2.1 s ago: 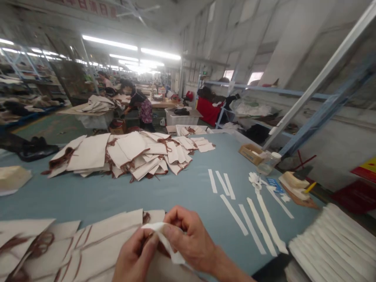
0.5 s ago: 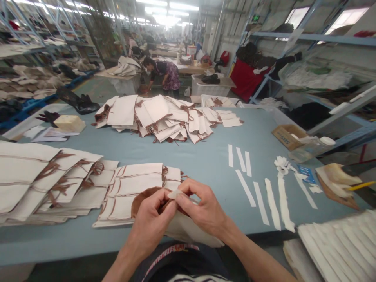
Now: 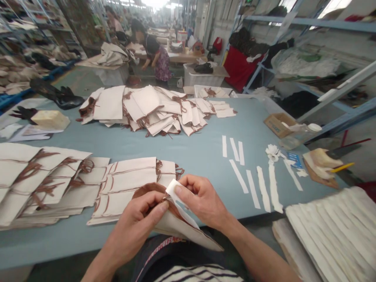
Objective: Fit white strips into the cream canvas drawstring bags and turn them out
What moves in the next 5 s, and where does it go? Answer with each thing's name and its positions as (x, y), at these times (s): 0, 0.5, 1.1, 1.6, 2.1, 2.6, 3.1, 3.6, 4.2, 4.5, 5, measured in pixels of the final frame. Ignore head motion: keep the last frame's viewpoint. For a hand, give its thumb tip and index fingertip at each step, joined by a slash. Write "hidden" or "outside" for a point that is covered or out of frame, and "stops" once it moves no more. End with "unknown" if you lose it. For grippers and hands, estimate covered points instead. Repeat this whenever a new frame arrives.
cream canvas bag with brown trim: (173, 219) (165, 210) (166, 203) (164, 199) (162, 198) (162, 207) (164, 218) (167, 221) (166, 219) (167, 217) (170, 216)
white fabric strip: (176, 196) (160, 190) (160, 188) (161, 190) (166, 180) (164, 194) (163, 201) (164, 200) (163, 199) (164, 196) (165, 194)
left hand: (169, 202)/(172, 214) (165, 192)/(169, 196) (165, 188)/(168, 192) (164, 189)/(167, 196) (157, 181)/(162, 188) (158, 190)/(167, 191) (159, 200)/(170, 200) (160, 201)/(170, 199) (161, 203)/(166, 204) (162, 197)/(165, 202) (160, 195)/(169, 196)
right hand: (174, 188)/(177, 198) (167, 195)/(159, 194) (166, 185)/(162, 192) (162, 186)/(157, 186) (172, 182)/(175, 185) (165, 190)/(168, 196) (163, 197)/(168, 201) (165, 197)/(168, 200) (163, 194)/(168, 195) (164, 192)/(169, 193) (165, 191)/(171, 195)

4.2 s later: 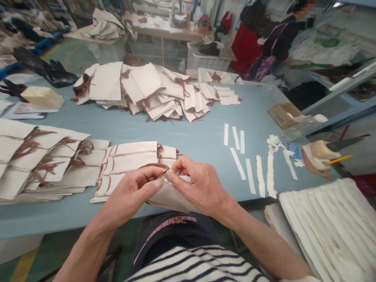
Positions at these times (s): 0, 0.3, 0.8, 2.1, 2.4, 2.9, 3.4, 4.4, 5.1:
cream canvas bag with brown trim: (170, 196) (171, 194) (174, 193) (171, 193) (166, 194) (163, 189) (167, 187) (167, 195) (175, 201)
white fabric strip: (166, 177) (168, 175) (169, 173) (167, 174) (162, 177) (161, 180) (165, 175) (167, 182) (176, 187)
left hand: (166, 180)/(170, 182) (167, 175)/(169, 180) (164, 173)/(173, 175) (161, 168)/(164, 172) (159, 167)/(160, 173) (157, 167)/(158, 175) (159, 162)/(159, 173) (159, 171)/(163, 177) (163, 177)/(171, 176)
right hand: (167, 173)/(172, 174) (168, 171)/(172, 172) (169, 170)/(174, 174) (164, 166)/(171, 169) (164, 163)/(159, 158) (162, 162)/(160, 166) (166, 157)/(169, 168) (166, 163)/(167, 169) (174, 178)/(175, 181)

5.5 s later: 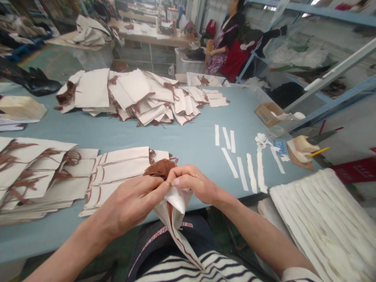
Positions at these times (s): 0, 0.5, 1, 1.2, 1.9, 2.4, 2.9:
cream canvas bag with brown trim: (172, 210) (169, 211) (162, 208) (157, 208) (161, 196) (148, 188) (162, 190)
white fabric strip: (176, 198) (171, 200) (169, 209) (168, 198) (154, 179) (151, 183) (154, 192)
right hand: (170, 187)/(171, 192) (174, 190)/(170, 194) (167, 193)/(168, 198) (159, 185)/(164, 189) (155, 175)/(149, 160) (158, 201)/(163, 201) (174, 180)/(183, 189)

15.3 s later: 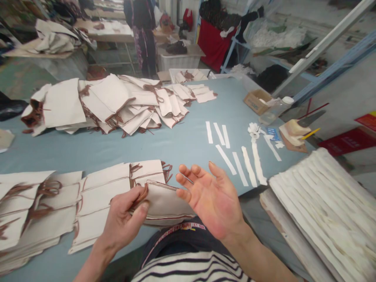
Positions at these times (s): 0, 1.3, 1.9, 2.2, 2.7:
cream canvas bag with brown trim: (164, 204) (185, 196) (169, 197) (175, 200) (188, 215)
left hand: (145, 199)/(136, 214) (171, 192)/(175, 191) (176, 195)/(175, 209) (173, 197)/(177, 204) (176, 202)/(175, 209)
right hand: (207, 163)/(195, 171) (193, 194)/(197, 200) (176, 197)/(184, 198) (172, 194)/(183, 196) (173, 199)/(182, 202)

